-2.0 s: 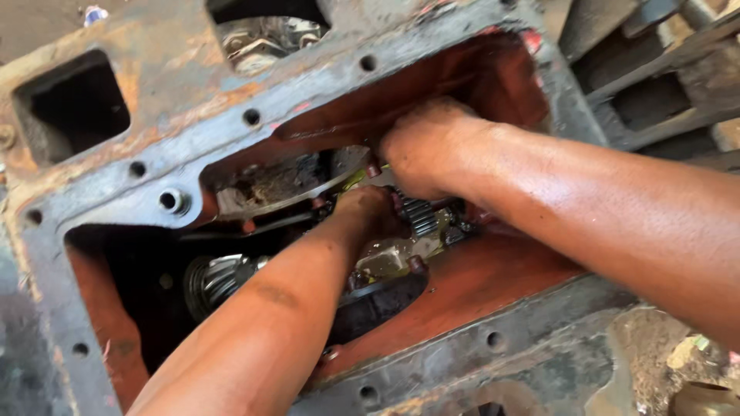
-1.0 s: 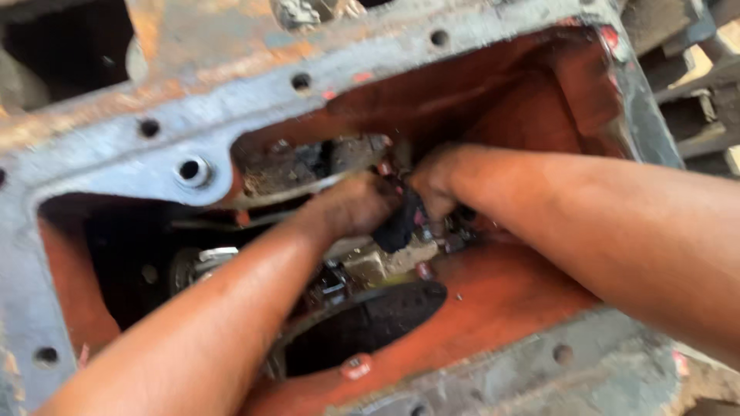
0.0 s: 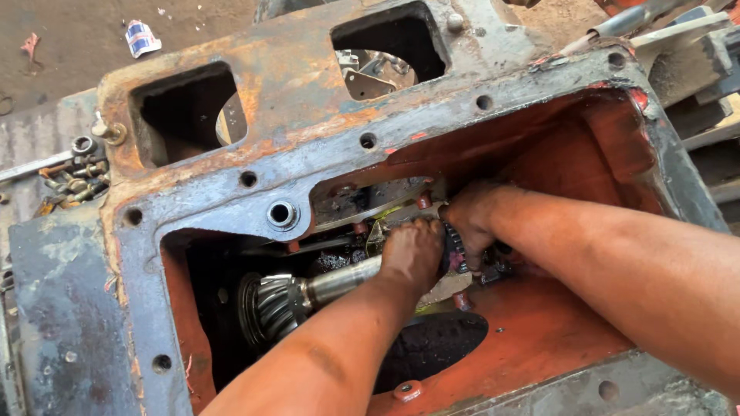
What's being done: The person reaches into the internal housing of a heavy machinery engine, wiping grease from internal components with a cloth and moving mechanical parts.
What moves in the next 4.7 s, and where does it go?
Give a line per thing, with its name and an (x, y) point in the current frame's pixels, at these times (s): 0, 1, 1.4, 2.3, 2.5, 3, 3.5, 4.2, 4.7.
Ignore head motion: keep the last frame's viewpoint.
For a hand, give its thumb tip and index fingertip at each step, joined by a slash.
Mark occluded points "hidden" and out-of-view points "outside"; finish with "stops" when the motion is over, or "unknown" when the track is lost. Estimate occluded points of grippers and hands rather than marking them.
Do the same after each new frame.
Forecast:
dark rag with red patches: (446, 252) (444, 252) (435, 255) (463, 257) (459, 245) (436, 275) (358, 265) (387, 266) (415, 214)
left hand: (434, 260)/(431, 229) (427, 273)/(419, 247) (433, 281)/(423, 256) (450, 267)/(444, 236) (443, 261)/(439, 234) (457, 287)/(447, 274) (350, 300)/(342, 265) (395, 241)/(386, 237) (424, 201)/(410, 219)
right hand: (484, 273)/(462, 239) (486, 275)/(464, 236) (490, 278)/(464, 238) (499, 274)/(481, 236) (495, 272)/(478, 235) (495, 282)/(478, 244) (480, 275)/(465, 240) (485, 288)/(475, 252) (418, 249)/(441, 233)

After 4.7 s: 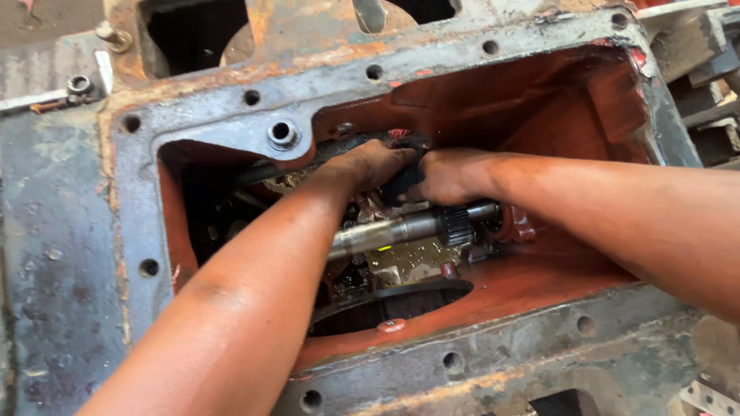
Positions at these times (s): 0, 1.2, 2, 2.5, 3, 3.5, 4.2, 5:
dark rag with red patches: (402, 171) (425, 214) (448, 185) (463, 168) (485, 211) (467, 188) (493, 187) (452, 182)
left hand: (412, 158)/(397, 178) (409, 189)/(399, 205) (404, 239)/(394, 208) (411, 233)/(396, 216) (412, 232)/(397, 214) (405, 229)/(397, 214) (400, 231)/(394, 217) (432, 181)/(423, 174)
right hand: (403, 202)/(424, 193) (422, 211)/(425, 193) (480, 167)/(480, 167) (494, 207)/(481, 190) (490, 198)/(488, 198) (500, 186)/(502, 179) (554, 224)/(570, 196) (467, 170)/(474, 145)

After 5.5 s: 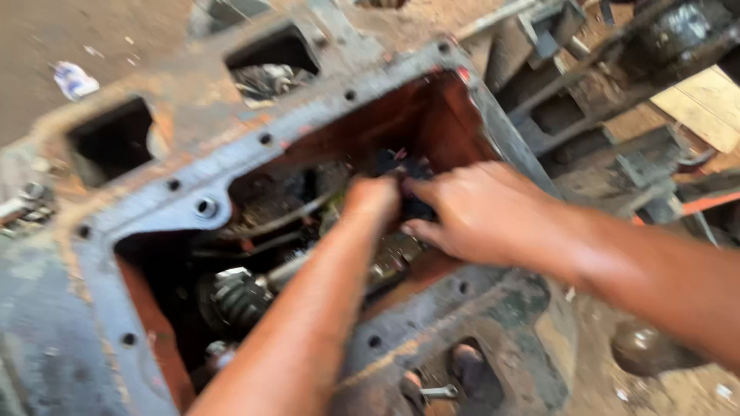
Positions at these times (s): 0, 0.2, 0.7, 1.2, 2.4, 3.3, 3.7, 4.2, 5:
dark rag with red patches: (409, 187) (429, 140) (433, 154) (429, 131) (422, 171) (420, 202) (421, 172) (444, 216) (461, 241)
left hand: (406, 164)/(407, 173) (426, 120)/(411, 147) (428, 152)/(411, 161) (423, 115)/(422, 136) (423, 168)/(410, 176) (413, 213)/(400, 206) (431, 196)/(426, 196) (434, 256)/(434, 243) (461, 256)/(455, 251)
right hand: (414, 229)/(421, 196) (426, 231)/(434, 201) (435, 246)/(437, 227) (444, 249)/(447, 229) (457, 260)/(460, 241) (454, 250)/(448, 229) (441, 249)/(436, 231) (440, 264)/(436, 242) (450, 260)/(440, 223)

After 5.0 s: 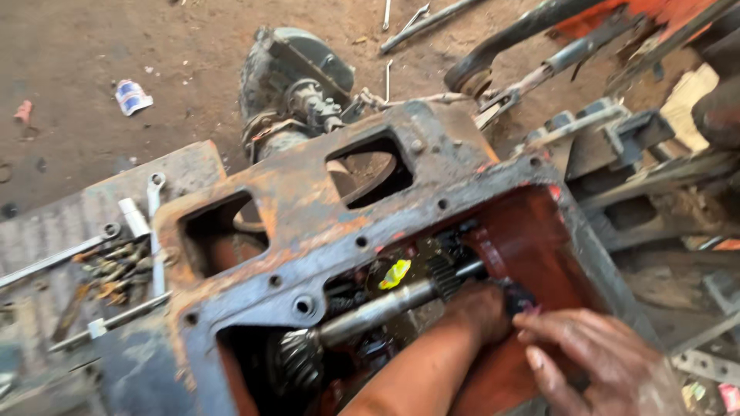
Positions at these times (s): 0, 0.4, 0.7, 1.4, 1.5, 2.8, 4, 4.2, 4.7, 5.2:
dark rag with red patches: (516, 300) (526, 321) (510, 343) (466, 406) (453, 411) hidden (359, 327) (365, 320) (377, 308) (386, 298)
left hand: (515, 317)/(507, 307) (526, 356)/(521, 343) (513, 384)/(497, 366) (402, 403)/(386, 398) (393, 403)/(377, 391) (382, 407)/(361, 380) (389, 404)/(371, 395) (381, 400)/(364, 390) (378, 393)/(361, 385) (378, 394)/(357, 383)
right hand: (531, 355)/(524, 318) (527, 361)/(533, 315) (523, 382)/(511, 324) (473, 400)/(452, 397) (469, 412)/(446, 398) outside/(343, 404) (355, 343)/(346, 320) (387, 377)/(382, 367) (399, 380)/(388, 377) (420, 354)/(419, 344)

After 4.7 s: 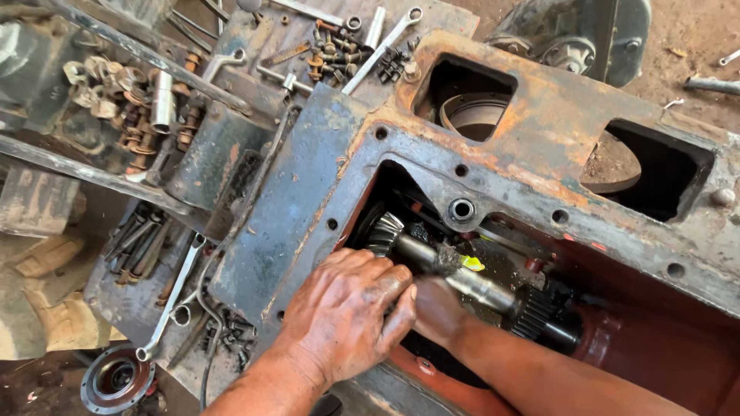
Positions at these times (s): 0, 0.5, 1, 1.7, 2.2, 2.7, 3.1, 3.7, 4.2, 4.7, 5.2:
dark rag with red patches: (438, 250) (447, 252) (448, 340) (440, 238) (441, 216) (420, 223) (423, 224) (463, 226) (463, 219) (435, 227) (423, 226)
left hand: (407, 291)/(399, 274) (406, 292)/(397, 270) (412, 302)/(402, 277) (422, 309)/(408, 283) (420, 259)/(407, 252) (418, 245)/(405, 237) (417, 236)/(403, 227) (416, 238)/(401, 227) stops
right hand: (397, 307)/(392, 297) (427, 311)/(432, 306) (444, 346)/(447, 318) (432, 237)/(441, 222) (444, 225)/(447, 210) (426, 223)/(427, 209) (430, 226)/(429, 209) (466, 241)/(464, 236) (465, 217)/(475, 207) (448, 245)/(448, 225) (435, 237)/(432, 223)

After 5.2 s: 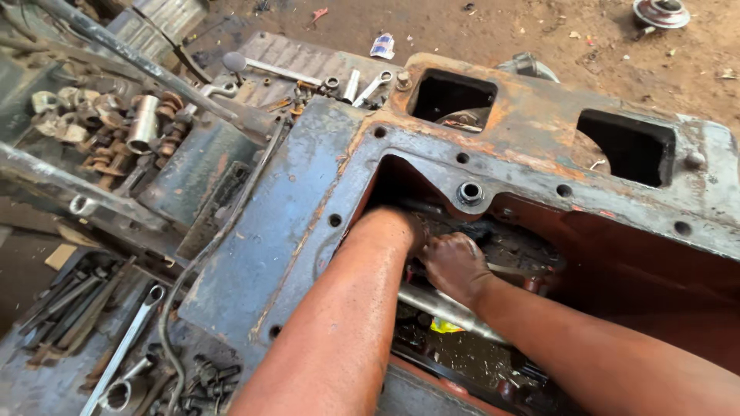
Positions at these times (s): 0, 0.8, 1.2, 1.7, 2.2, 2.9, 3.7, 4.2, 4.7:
dark rag with red patches: (419, 252) (416, 230) (388, 213) (360, 188) (365, 202) (375, 216) (353, 220) (316, 272) (381, 215)
left hand: (423, 246)/(401, 236) (440, 294)/(411, 275) (436, 299)/(401, 279) (432, 308)/(400, 283) (447, 308)/(408, 281) (434, 307)/(407, 289) (438, 284)/(432, 251) (391, 262)/(363, 234) (455, 286)/(412, 256)
right hand: (433, 262)/(428, 248) (414, 247)/(405, 221) (389, 247)/(373, 230) (351, 190)/(344, 179) (355, 198)/(348, 191) (381, 224)/(371, 212) (364, 225)/(371, 185) (355, 264)/(326, 232) (402, 196)/(355, 168)

